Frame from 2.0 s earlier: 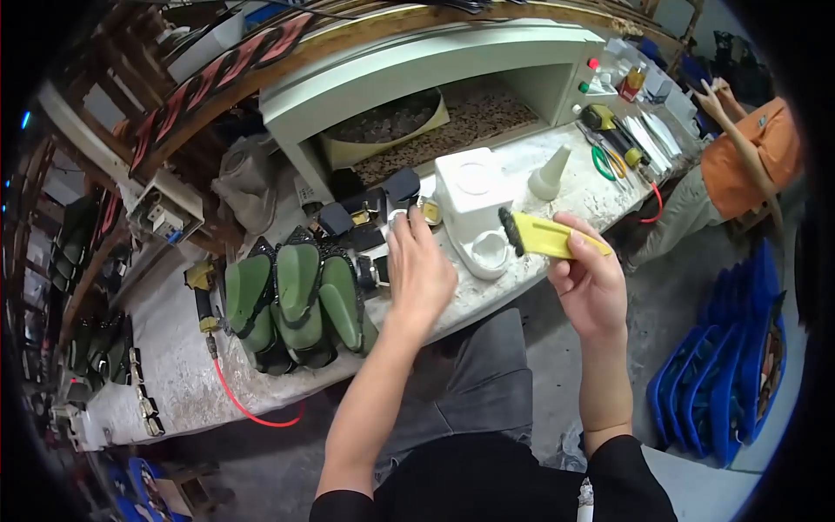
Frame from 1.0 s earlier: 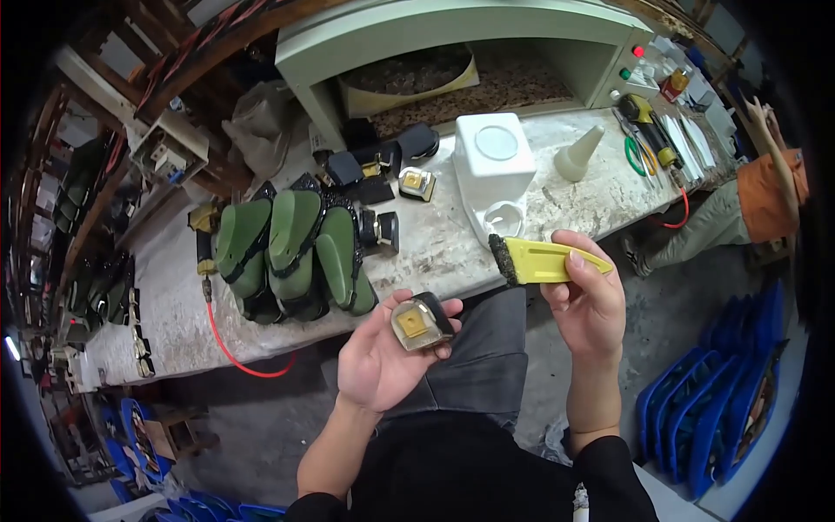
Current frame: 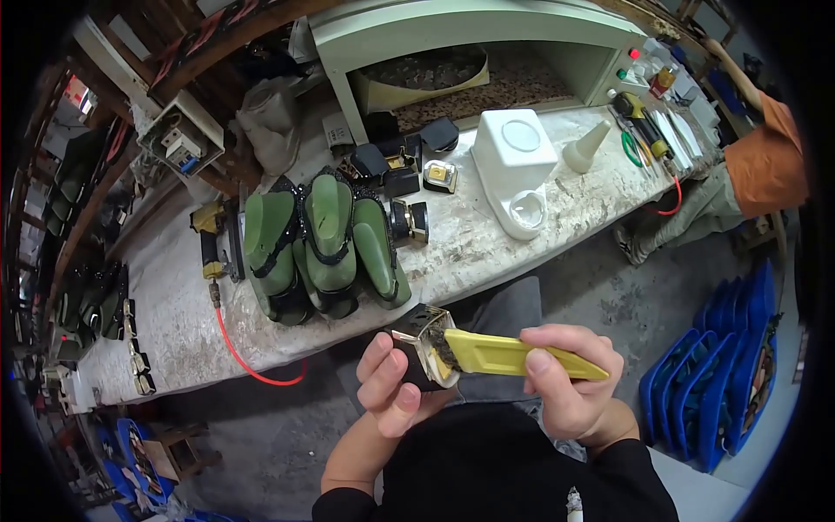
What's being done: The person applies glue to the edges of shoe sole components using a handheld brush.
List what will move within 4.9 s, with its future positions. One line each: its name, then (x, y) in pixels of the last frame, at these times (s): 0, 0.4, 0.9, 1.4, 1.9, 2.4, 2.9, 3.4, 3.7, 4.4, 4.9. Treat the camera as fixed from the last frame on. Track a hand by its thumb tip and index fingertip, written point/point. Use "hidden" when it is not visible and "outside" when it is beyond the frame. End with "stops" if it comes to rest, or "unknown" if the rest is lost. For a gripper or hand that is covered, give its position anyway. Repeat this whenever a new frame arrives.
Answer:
yellow glue brush: (511, 356) (526, 385) (424, 405) (336, 463) (304, 487) (299, 450) (342, 361) (437, 222) (393, 238) (569, 170) (606, 184)
black and gold shoe heel: (425, 348) (414, 356) (339, 395) (292, 443) (270, 450) (260, 436) (180, 320) (143, 324) (124, 331) hidden hidden
left hand: (446, 352)/(422, 395) (441, 372)/(411, 410) (373, 387)/(313, 434) (339, 462)/(254, 428) (280, 482)/(261, 388) (256, 468)/(245, 386) (173, 337)/(164, 315) (149, 329)/(124, 336) (122, 343)/(104, 343) (111, 351)/(97, 353) (420, 152)/(415, 142)
right hand: (531, 362)/(523, 337) (531, 389)/(523, 369) (492, 430)/(469, 445) (389, 452)/(381, 470) (325, 481)/(331, 477) (335, 457)/(337, 466) (354, 368)/(359, 346) (473, 229)/(452, 195) (429, 219)/(402, 231) (596, 181)/(577, 146) (621, 181)/(608, 169)

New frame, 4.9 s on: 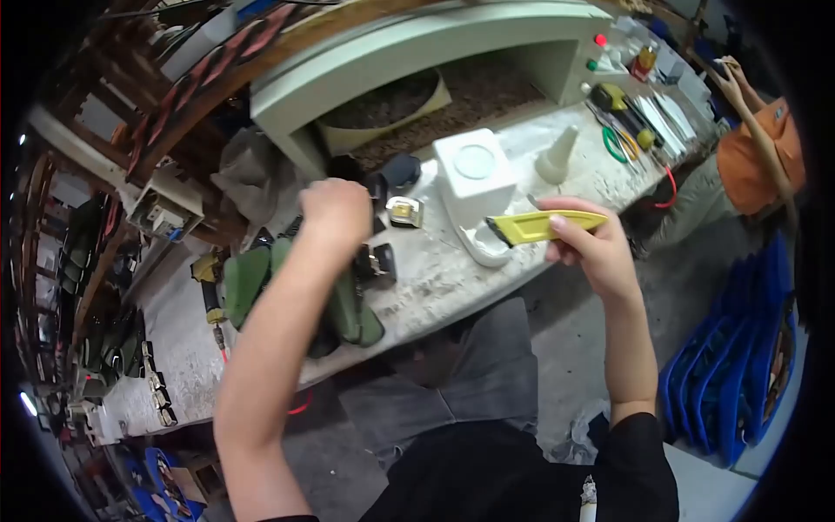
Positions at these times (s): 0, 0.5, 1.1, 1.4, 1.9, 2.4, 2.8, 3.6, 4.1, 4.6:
yellow glue brush: (538, 227) (481, 238) (471, 263) (472, 258) (472, 351) (406, 409) (392, 447) (246, 451) (234, 483) (222, 485)
black and gold shoe heel: hidden hidden (357, 397) (334, 391) (339, 359) (324, 394) (319, 398) (226, 439) (221, 453) (222, 453)
left hand: (344, 215)/(341, 203) (316, 205)/(311, 188) (350, 412)/(357, 371) (343, 411)/(342, 364) (371, 378)/(324, 340) (367, 397)/(322, 425) (354, 407)/(315, 434) (272, 453)/(206, 436) (243, 484)/(209, 422) (218, 475)/(217, 412)
right hand: (556, 222)/(542, 208) (490, 237)/(481, 233) (479, 252)/(470, 246) (470, 267)/(464, 259) (495, 356)/(484, 323) (425, 416)/(412, 393) (414, 452)/(391, 435) (269, 471)/(255, 474) (256, 491)/(238, 503) (228, 476)/(219, 488)

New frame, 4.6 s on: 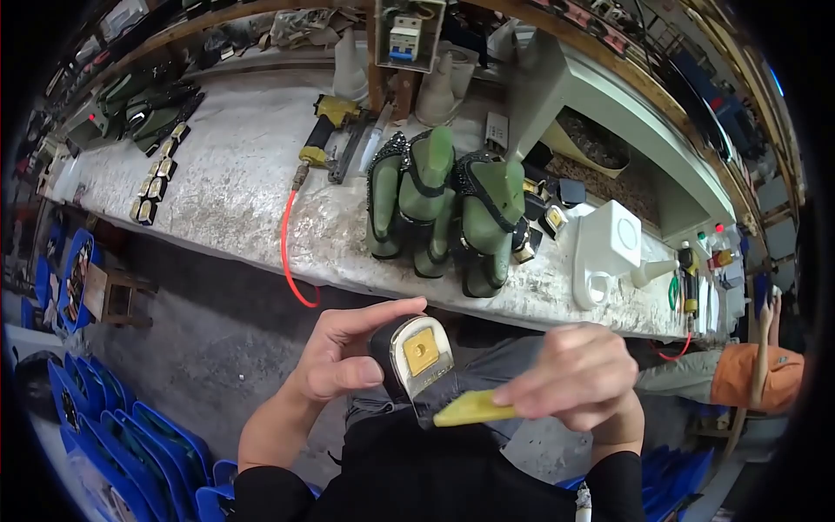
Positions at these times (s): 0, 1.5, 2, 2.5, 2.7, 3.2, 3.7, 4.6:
yellow glue brush: (480, 408) (476, 272) (512, 278) (671, 311) (672, 318) (659, 345) (650, 335) (630, 375)
black and gold shoe heel: (414, 355) (182, 137) (172, 149) stops
black and gold shoe heel: (528, 245) (528, 245) (528, 245) (528, 245) (538, 253) (560, 272) (561, 295) (592, 339)
left hand: (378, 383)/(417, 297) (181, 146)/(166, 130) (169, 157)/(156, 146) (516, 322)/(565, 289) (576, 277)/(592, 257) (564, 282)/(566, 267) (552, 303)/(565, 277) (593, 349)/(613, 349)
right hand: (542, 395)/(527, 411) (506, 286)/(499, 272) (525, 281)/(522, 263) (684, 327)/(683, 301) (683, 336)/(681, 314) (669, 360)/(669, 339) (662, 346)/(658, 327) (635, 385)/(640, 366)

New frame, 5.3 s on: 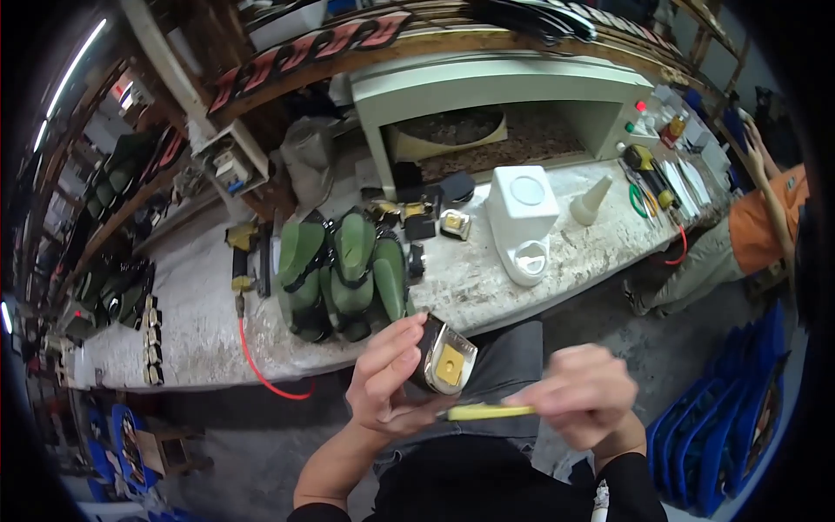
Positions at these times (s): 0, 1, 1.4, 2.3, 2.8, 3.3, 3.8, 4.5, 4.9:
yellow glue brush: (496, 411) (371, 420) (365, 408) (400, 311) (425, 306) (488, 310) (584, 239) (573, 247) (544, 250)
black and gold shoe heel: (445, 358) (355, 400) (293, 379) (204, 316) (149, 294) (155, 296) (165, 300) stops
black and gold shoe heel: (419, 227) (419, 227) hidden hidden hidden hidden hidden (420, 243) (430, 243)
left hand: (462, 371)/(422, 342) (322, 450)/(333, 359) (263, 421)/(261, 347) (197, 324)/(172, 319) (146, 297)/(128, 292) (144, 295)/(133, 292) (469, 257)/(473, 211) (442, 267)/(438, 234) (459, 292)/(453, 259)
right hand: (539, 379)/(528, 372) (411, 432)/(408, 444) (402, 402)/(385, 412) (418, 322)/(419, 303) (451, 320)/(446, 298) (506, 300)/(503, 293) (603, 244)/(592, 229) (581, 247)/(572, 239) (550, 250)/(540, 247)

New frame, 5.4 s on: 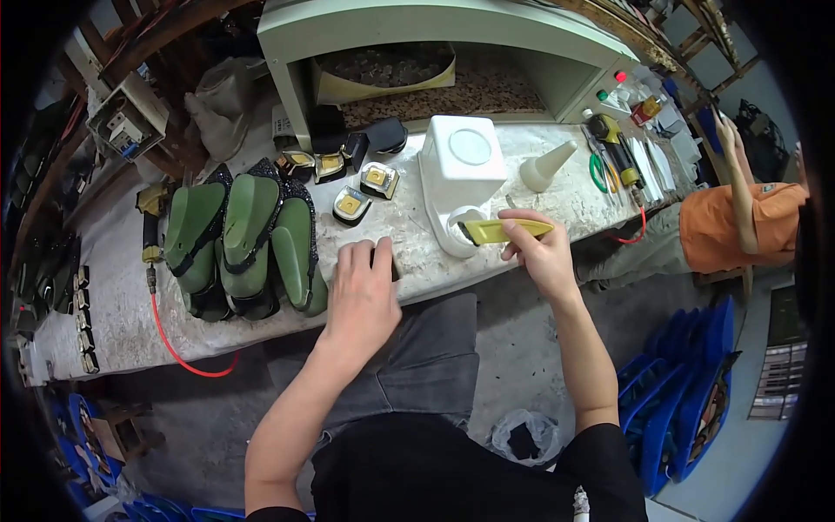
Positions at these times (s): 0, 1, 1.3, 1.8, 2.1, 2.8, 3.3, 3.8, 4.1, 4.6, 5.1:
yellow glue brush: (501, 231) (537, 260) (527, 291) (448, 399) (438, 391) (371, 410) (262, 441) (235, 485) (232, 502) (219, 447) (219, 376)
black and gold shoe heel: (382, 265) (376, 336) (359, 324) (345, 361) (348, 371) (288, 379) (231, 401) (225, 425) (218, 431) (138, 359) (122, 305)
left hand: (386, 288)/(387, 247) (393, 372)/(368, 304) (380, 376)/(353, 298) (373, 372)/(307, 369) (370, 384)/(328, 417) (323, 402)/(246, 418) (257, 436)/(168, 411) (237, 473)/(176, 381) (199, 477)/(184, 376) (124, 397)/(115, 335) (123, 320)/(111, 309)
right hand: (511, 229)/(501, 221) (559, 266)/(550, 245) (553, 299)/(541, 268) (474, 410)/(466, 376) (458, 403)/(446, 376) (411, 441)/(389, 432) (333, 468)/(292, 477) (293, 504)/(282, 519) (242, 478)/(234, 494) (230, 457)/(237, 461) (217, 379)/(221, 360)

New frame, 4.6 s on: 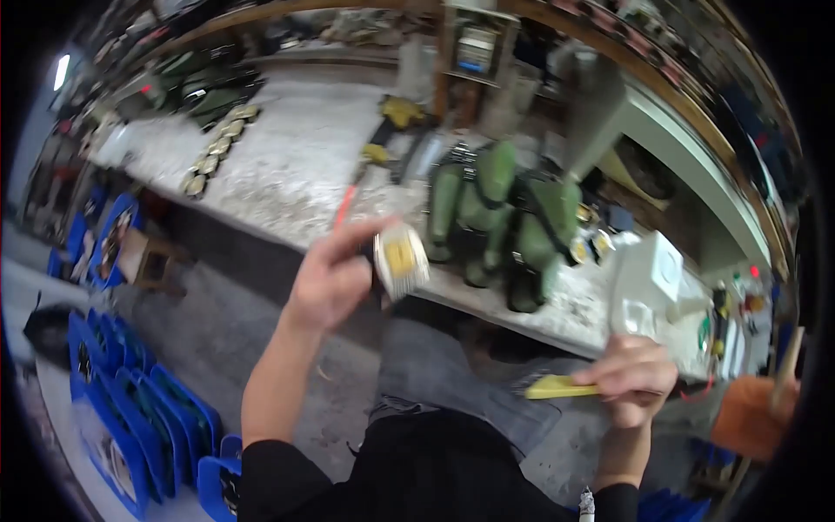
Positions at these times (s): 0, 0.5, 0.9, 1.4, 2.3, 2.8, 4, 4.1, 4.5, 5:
yellow glue brush: (564, 386) (564, 334) (602, 300) (619, 300) (659, 343) (660, 342) (646, 348) (653, 343) (659, 372) (649, 413)
black and gold shoe heel: (399, 258) (308, 185) (256, 180) (204, 180) (256, 204) stops
black and gold shoe heel: (578, 251) hidden hidden hidden (573, 250) (580, 311) (549, 370) (551, 370) (555, 359) (602, 378)
left hand: (365, 282)/(389, 218) (301, 198)/(290, 178) (265, 191)/(231, 184) (212, 193)/(186, 190) (582, 284)/(594, 252) (580, 333)/(588, 305) (550, 381)/(558, 345) (548, 392)/(557, 352) (562, 381)/(568, 338) (603, 389)/(624, 391)
right hand: (596, 393)/(592, 398) (585, 337)/(587, 326) (619, 310)/(619, 289) (645, 313)/(634, 300) (664, 348)/(661, 336) (658, 353)/(654, 345) (658, 341)/(657, 333) (656, 354)/(656, 345) (661, 375)/(662, 365) (654, 420)/(663, 403)

